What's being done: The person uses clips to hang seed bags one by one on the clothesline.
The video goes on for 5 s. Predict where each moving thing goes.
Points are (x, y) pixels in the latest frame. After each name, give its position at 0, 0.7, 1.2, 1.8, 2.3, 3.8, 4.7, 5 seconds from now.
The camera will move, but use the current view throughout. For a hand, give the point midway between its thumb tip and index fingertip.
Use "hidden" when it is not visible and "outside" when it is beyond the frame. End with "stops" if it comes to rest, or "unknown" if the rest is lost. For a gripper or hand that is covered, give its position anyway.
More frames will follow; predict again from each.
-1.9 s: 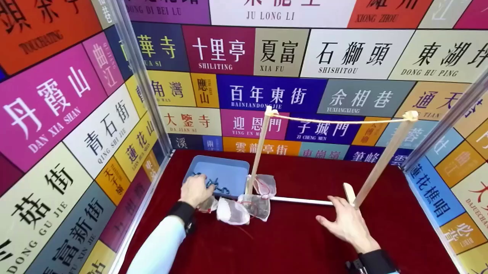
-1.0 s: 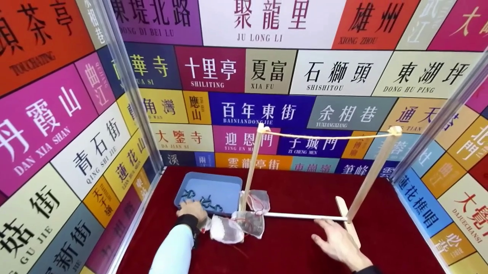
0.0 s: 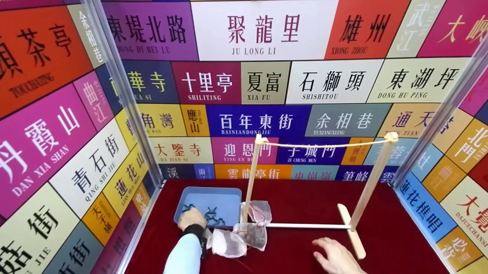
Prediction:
greenish mesh seed bag: (208, 238) (208, 238) (208, 238) (208, 238) (208, 238) (237, 203) (268, 169) (268, 165)
teal plastic clip: hidden (194, 204) (229, 215) (260, 239) (268, 239) (286, 199) (280, 154) (280, 150)
left hand: (203, 211) (201, 198) (243, 204) (264, 224) (246, 229) (238, 187) (271, 148) (271, 145)
right hand: (317, 245) (307, 239) (281, 227) (269, 235) (281, 239) (300, 195) (294, 148) (294, 143)

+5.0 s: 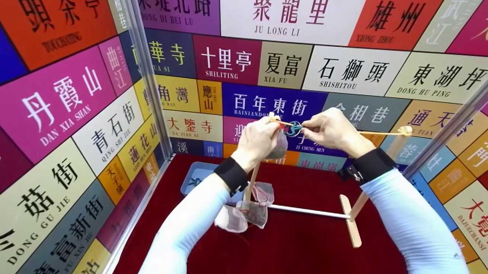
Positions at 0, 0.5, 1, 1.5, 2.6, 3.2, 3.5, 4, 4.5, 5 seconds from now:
greenish mesh seed bag: (278, 145) (281, 144) (279, 152) (279, 156) (287, 157) stops
teal plastic clip: (294, 129) (289, 127) (287, 137) (292, 145) stops
teal plastic clip: hidden hidden hidden hidden hidden hidden hidden hidden (216, 183) (238, 185)
left hand: (284, 126) (288, 124) (284, 131) (278, 137) (217, 177) (222, 190) (216, 189) (216, 189) (227, 181) (247, 189)
right hand: (307, 126) (301, 126) (300, 133) (311, 151) (312, 184) (312, 201) (311, 202) (309, 204) (305, 208) (289, 209)

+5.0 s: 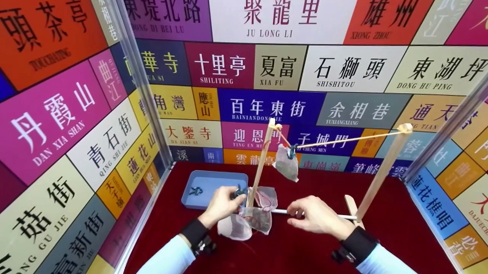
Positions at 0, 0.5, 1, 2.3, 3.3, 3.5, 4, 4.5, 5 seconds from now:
white mesh seed bag: (234, 228) (234, 228) (234, 228) hidden (301, 192) (300, 184) (299, 166) (294, 168) (299, 172)
teal plastic clip: (239, 193) (262, 211) (267, 214) (289, 222) (318, 155) (320, 145) (322, 145) (310, 148) (309, 153)
left hand: (248, 196) (271, 217) (271, 219) (240, 215) (304, 170) (308, 157) (308, 136) (304, 141) (303, 149)
right hand: (293, 215) (276, 207) (278, 218) (304, 223) (332, 159) (339, 147) (334, 148) (319, 154) (319, 157)

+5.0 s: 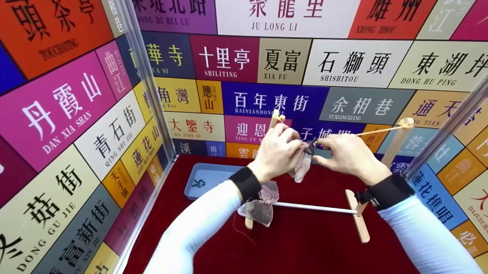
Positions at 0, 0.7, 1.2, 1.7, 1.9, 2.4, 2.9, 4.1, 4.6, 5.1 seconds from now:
teal plastic clip: (222, 188) (222, 188) hidden hidden hidden hidden hidden (244, 189) (268, 203) (274, 207)
left hand: (306, 142) (244, 151) (228, 181) (232, 186) (232, 188) (230, 191) (227, 188) (255, 188) (278, 203) (275, 202)
right hand: (322, 150) (323, 173) (320, 191) (316, 208) (315, 212) (311, 215) (308, 224) (295, 211) (282, 203) (284, 205)

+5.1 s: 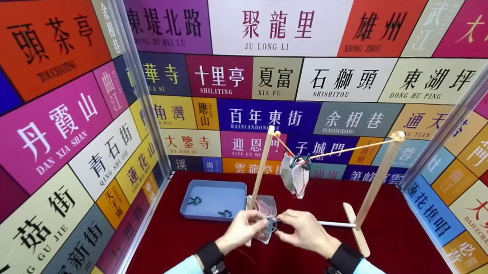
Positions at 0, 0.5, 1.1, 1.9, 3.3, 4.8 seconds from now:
gray mesh seed bag: (263, 234) (263, 234) (263, 234) (261, 228) (317, 180) (315, 178)
teal plastic clip: (271, 224) (293, 223) (294, 225) (300, 218) (335, 159) (325, 165)
left hand: (273, 218) (241, 213) (239, 220) (266, 216) (325, 154) (272, 161)
right hand: (281, 221) (302, 220) (305, 224) (312, 216) (347, 157) (331, 185)

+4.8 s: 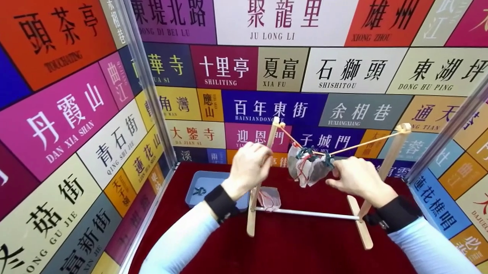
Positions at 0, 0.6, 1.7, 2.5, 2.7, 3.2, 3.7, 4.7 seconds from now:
teal plastic clip: (230, 204) (230, 204) (230, 204) (230, 204) (234, 199) (238, 203) (240, 193) (284, 218)
left hand: (276, 152) (244, 171) (236, 197) (232, 198) (240, 196) (241, 200) (250, 190) (293, 213)
right hand: (336, 177) (320, 194) (316, 219) (319, 222) (318, 223) (321, 225) (313, 220) (292, 217)

